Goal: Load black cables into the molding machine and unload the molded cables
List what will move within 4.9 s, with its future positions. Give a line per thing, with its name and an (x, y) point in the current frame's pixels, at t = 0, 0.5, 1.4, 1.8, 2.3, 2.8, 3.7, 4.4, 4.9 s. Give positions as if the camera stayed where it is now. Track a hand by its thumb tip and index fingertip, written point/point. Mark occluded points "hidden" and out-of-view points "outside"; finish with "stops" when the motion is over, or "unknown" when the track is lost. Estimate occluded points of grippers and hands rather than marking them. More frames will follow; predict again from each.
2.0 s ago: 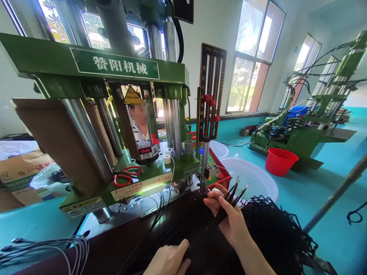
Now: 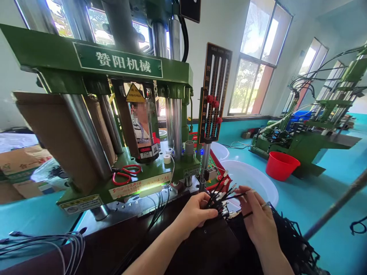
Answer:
bunch of black cables with metal plugs: (215, 204) (212, 203) (213, 228) (202, 254) (197, 266) (169, 248) (190, 244) (191, 240) (183, 239)
metal cable jig bar: (151, 210) (151, 210) (151, 210) (151, 210) (151, 210) (159, 204) (193, 215) (195, 216) (190, 219)
left hand: (218, 212)/(213, 206) (209, 205)/(208, 217) (212, 225)/(221, 232) outside (206, 251)/(216, 270) (176, 232)/(181, 241) (202, 235)/(200, 245) (202, 235)/(199, 247) (188, 221)/(190, 232)
right hand: (249, 190)/(242, 187) (237, 186)/(236, 191) (220, 194)/(218, 183) (195, 244)/(188, 257) (183, 230)/(170, 240) (183, 198)/(175, 197) (203, 224)/(197, 220) (204, 226)/(199, 219) (200, 230)/(195, 224)

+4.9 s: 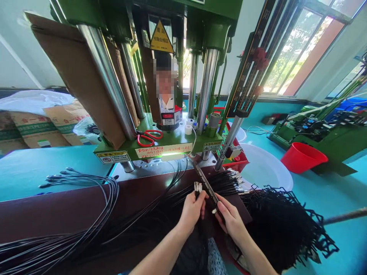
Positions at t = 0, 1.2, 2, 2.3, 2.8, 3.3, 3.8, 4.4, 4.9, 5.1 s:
bunch of black cables with metal plugs: (201, 203) (203, 206) (201, 208) (203, 207) (200, 209) (200, 210) stops
left hand: (207, 190)/(207, 199) (209, 192)/(203, 199) (199, 188)/(200, 194) (202, 192)/(201, 198) (204, 192)/(199, 200) (188, 184)/(191, 188) (197, 188)/(192, 195) (191, 183)/(191, 195) (190, 184)/(186, 198) (190, 184)/(186, 199)

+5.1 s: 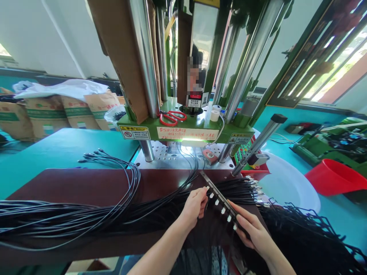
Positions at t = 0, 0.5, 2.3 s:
bunch of black cables with metal plugs: (214, 217) (213, 218) (201, 196)
metal cable jig bar: (220, 196) (219, 199) (204, 184)
left hand: (208, 186)/(202, 200) (208, 186)/(205, 199) (188, 174)/(190, 177)

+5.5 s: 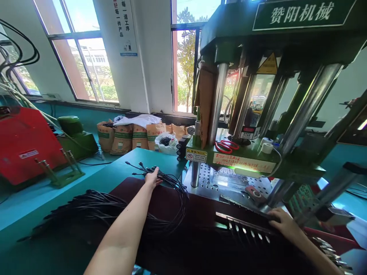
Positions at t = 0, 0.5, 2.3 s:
bunch of black cables with metal plugs: (244, 243) (244, 244) (241, 201)
metal cable jig bar: (247, 225) (244, 224) (241, 183)
left hand: (160, 166)/(160, 172) (186, 174)/(181, 185) (231, 179)/(231, 180)
right hand: (271, 218)/(268, 215) (288, 244)/(265, 228) unknown

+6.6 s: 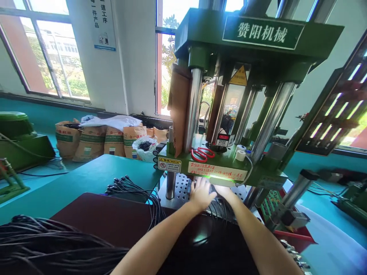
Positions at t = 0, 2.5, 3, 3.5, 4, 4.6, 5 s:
bunch of black cables with metal plugs: (219, 210) (217, 228) stops
bunch of black cables with metal plugs: hidden hidden hidden hidden (245, 257) outside outside

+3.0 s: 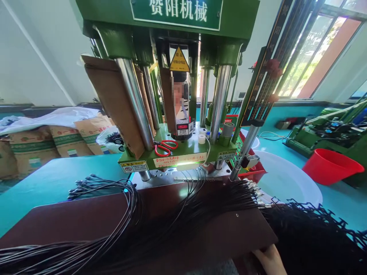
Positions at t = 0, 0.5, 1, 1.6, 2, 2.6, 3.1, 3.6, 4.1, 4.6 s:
bunch of black cables with metal plugs: hidden hidden (217, 200) (251, 207) (269, 227) (256, 196) (247, 179) (255, 214) (241, 235) (204, 224)
right hand: (251, 241)/(254, 233) (259, 241)/(256, 229) (283, 250)/(282, 226) (262, 195)/(252, 184) (253, 219)/(242, 222) (265, 197)/(252, 189) (257, 185)/(251, 183) (267, 169)/(246, 166) (220, 201)/(212, 210) (217, 185)/(210, 182)

